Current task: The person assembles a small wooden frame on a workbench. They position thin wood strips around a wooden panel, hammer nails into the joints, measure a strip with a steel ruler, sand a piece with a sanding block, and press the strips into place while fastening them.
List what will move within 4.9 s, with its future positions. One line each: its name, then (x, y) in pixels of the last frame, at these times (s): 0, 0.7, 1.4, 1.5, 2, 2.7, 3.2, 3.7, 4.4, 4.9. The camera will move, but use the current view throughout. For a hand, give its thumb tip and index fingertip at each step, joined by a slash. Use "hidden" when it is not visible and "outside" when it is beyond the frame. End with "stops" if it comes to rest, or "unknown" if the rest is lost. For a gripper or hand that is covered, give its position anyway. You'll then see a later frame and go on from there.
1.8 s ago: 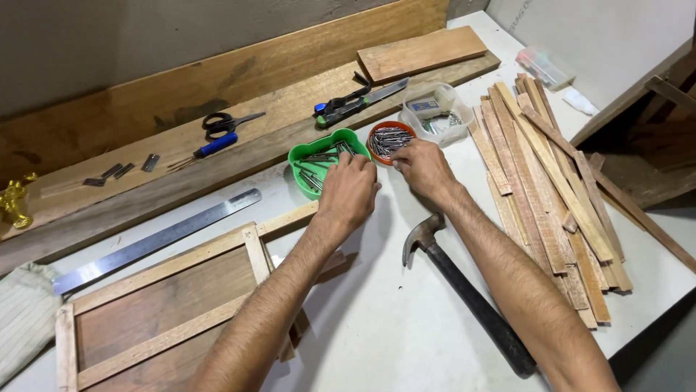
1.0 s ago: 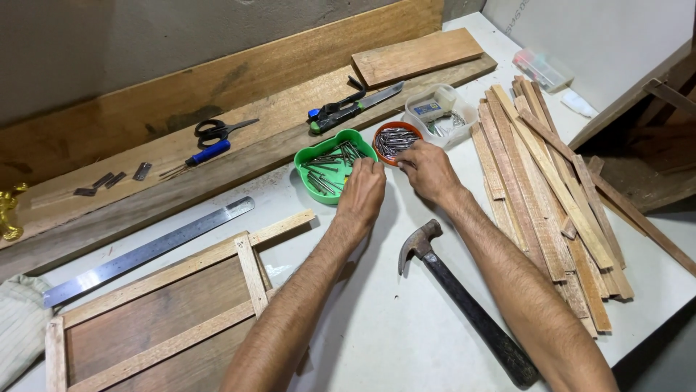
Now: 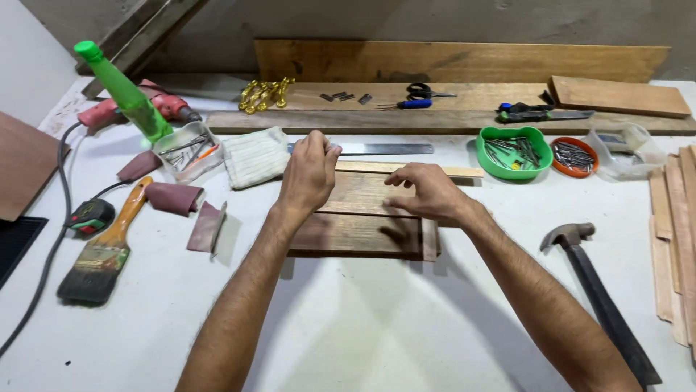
left hand: (339, 148)/(329, 153) (290, 186)/(285, 192) (357, 187)/(350, 189) (372, 192)/(365, 186) (374, 196)/(368, 194) (403, 177)/(395, 169) (406, 170)/(400, 169) (405, 171)/(399, 170) (406, 172)/(399, 171) (420, 156)/(411, 158)
right hand: (386, 197)/(391, 185) (369, 251)/(357, 195) (428, 209)/(438, 199) (418, 215)/(437, 199) (420, 216)/(437, 193) (433, 199)/(439, 192) (432, 199)/(435, 201) (444, 222)/(436, 203) (439, 213)/(436, 201) (459, 205)/(460, 189)

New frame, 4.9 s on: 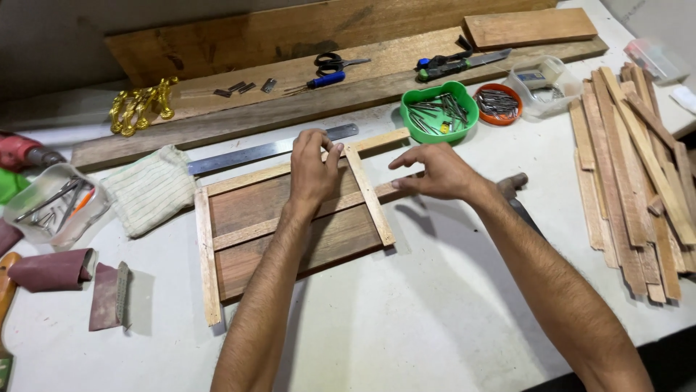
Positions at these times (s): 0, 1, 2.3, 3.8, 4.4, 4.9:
claw hammer with black handle: (533, 229) (528, 216) (426, 198) (438, 191) (428, 203) (502, 205)
left hand: (340, 144)/(330, 149) (440, 159)/(442, 149) (363, 197)/(359, 193) (373, 216)/(356, 178) (375, 215)/(358, 179) (406, 202)/(388, 168)
right hand: (394, 189)/(392, 169) (506, 202)/(514, 190) (401, 191)/(400, 188) (407, 182)/(414, 189) (398, 194)/(402, 198) (474, 183)/(485, 179)

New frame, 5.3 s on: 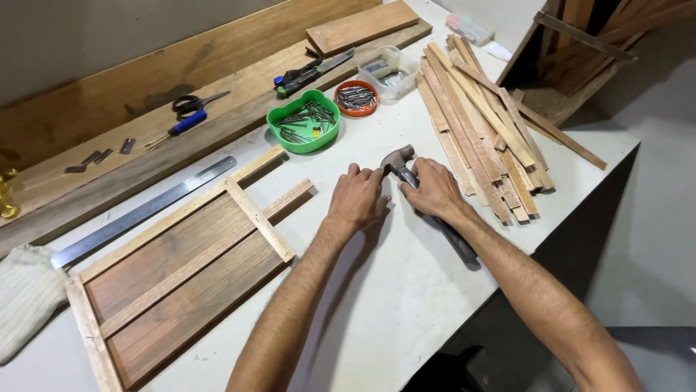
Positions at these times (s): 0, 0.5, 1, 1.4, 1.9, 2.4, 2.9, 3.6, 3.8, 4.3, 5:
claw hammer with black handle: (427, 204) (432, 211) (432, 211) (432, 211) (432, 211) (432, 211) (432, 211) (432, 206) (430, 205) (359, 199) (317, 222)
left hand: (386, 202)/(378, 173) (312, 198)/(301, 172) (132, 281)/(103, 269) (111, 313)/(88, 317) (115, 313)/(95, 315) (123, 295)/(81, 291) (272, 200)/(253, 185) (392, 183)/(378, 168) (382, 173)/(376, 163) (305, 163)/(289, 159) (285, 245)/(252, 202)
right hand: (402, 187)/(417, 179) (329, 177)/(336, 172) (208, 258)/(210, 244) (205, 268)/(200, 256) (209, 272)/(201, 260) (213, 268)/(205, 250) (325, 185)/(321, 168) (408, 197)/(419, 177) (408, 191)/(417, 180) (334, 182)/(338, 179) (292, 211)/(294, 209)

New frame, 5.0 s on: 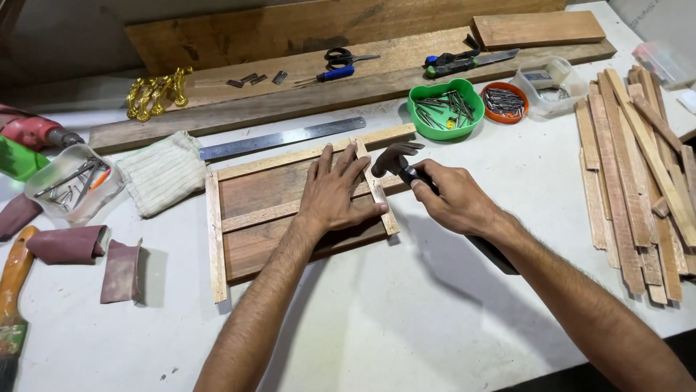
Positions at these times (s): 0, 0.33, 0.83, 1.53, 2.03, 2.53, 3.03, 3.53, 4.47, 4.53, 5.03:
claw hammer with black handle: (444, 205) (435, 202) (433, 201) (541, 220) (543, 230) (548, 247) stops
folded worn piece of sandpaper: (122, 272) (122, 272) (122, 272) (122, 272) (122, 272) (122, 272) (122, 272) (106, 266) (206, 163) (223, 161) (293, 172)
left hand: (384, 213)/(365, 160) (384, 211)/(364, 161) (385, 211)/(365, 160) (502, 192)/(507, 174) (504, 188)/(509, 167) (340, 164)/(335, 144) (97, 231)/(79, 215) (117, 281)/(81, 247) (218, 187)/(190, 145) (233, 180)/(202, 140) (278, 164)/(285, 161)
right hand: (416, 184)/(414, 182) (410, 186)/(406, 180) (408, 182)/(402, 178) (525, 201)/(540, 186) (515, 196)/(535, 176) (343, 197)/(348, 164) (139, 240)/(136, 215) (138, 263)/(100, 253) (237, 179)/(237, 171) (251, 182)/(250, 174) (313, 188)/(317, 175)

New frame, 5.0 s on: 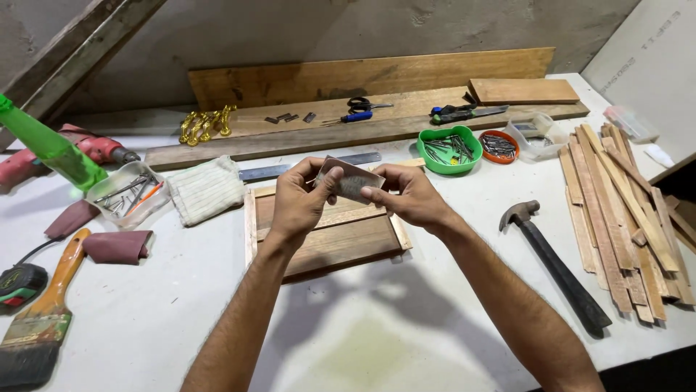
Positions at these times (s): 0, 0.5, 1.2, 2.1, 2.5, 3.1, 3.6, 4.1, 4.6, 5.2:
folded worn piece of sandpaper: (350, 180) (356, 173) (346, 182) (343, 198) (347, 198) (332, 188) (337, 184) (338, 190) (342, 206) (361, 205)
left hand: (341, 172)/(343, 171) (341, 169)/(347, 171) (334, 170)/(330, 184) (325, 175)/(313, 194) (330, 178)/(318, 197) (342, 197)/(338, 187) (347, 191)/(330, 173) (349, 197)/(334, 189) (349, 195)/(346, 199) (367, 190)/(356, 204)
right hand: (364, 194)/(366, 186) (373, 186)/(369, 175) (363, 167)/(358, 173) (357, 176)/(353, 187) (366, 178)/(369, 190) (357, 182)/(354, 167) (351, 190)/(348, 166) (357, 189)/(351, 180) (356, 187)/(353, 172) (380, 192)/(374, 187)

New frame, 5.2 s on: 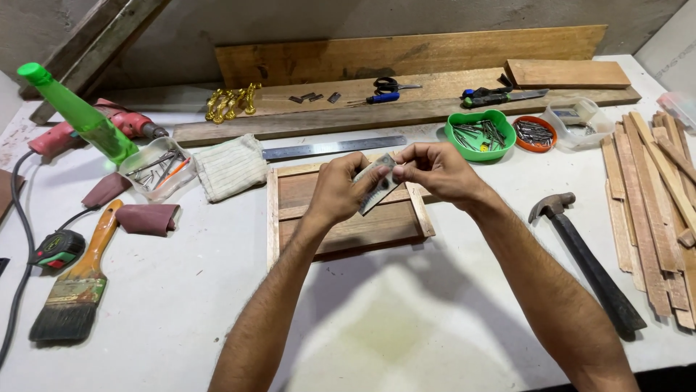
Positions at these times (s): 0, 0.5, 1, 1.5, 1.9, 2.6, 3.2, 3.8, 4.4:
folded worn piece of sandpaper: (377, 183) (421, 193) (415, 202) (410, 213) (415, 228) (411, 216) (402, 200) (393, 171) (392, 178)
left hand: (385, 168)/(372, 182) (411, 180)/(405, 193) (405, 191)/(404, 202) (408, 237)/(402, 209) (399, 244)/(407, 219) (395, 227)/(401, 206) (392, 215)/(391, 197) (385, 188)/(388, 170) (373, 196)/(384, 180)
right hand: (398, 171)/(393, 165) (442, 187)/(443, 188) (429, 220)/(417, 196) (433, 221)/(411, 206) (438, 236)/(416, 217) (430, 234)/(412, 212) (426, 210)/(405, 195) (410, 180)/(393, 167) (410, 190)/(393, 174)

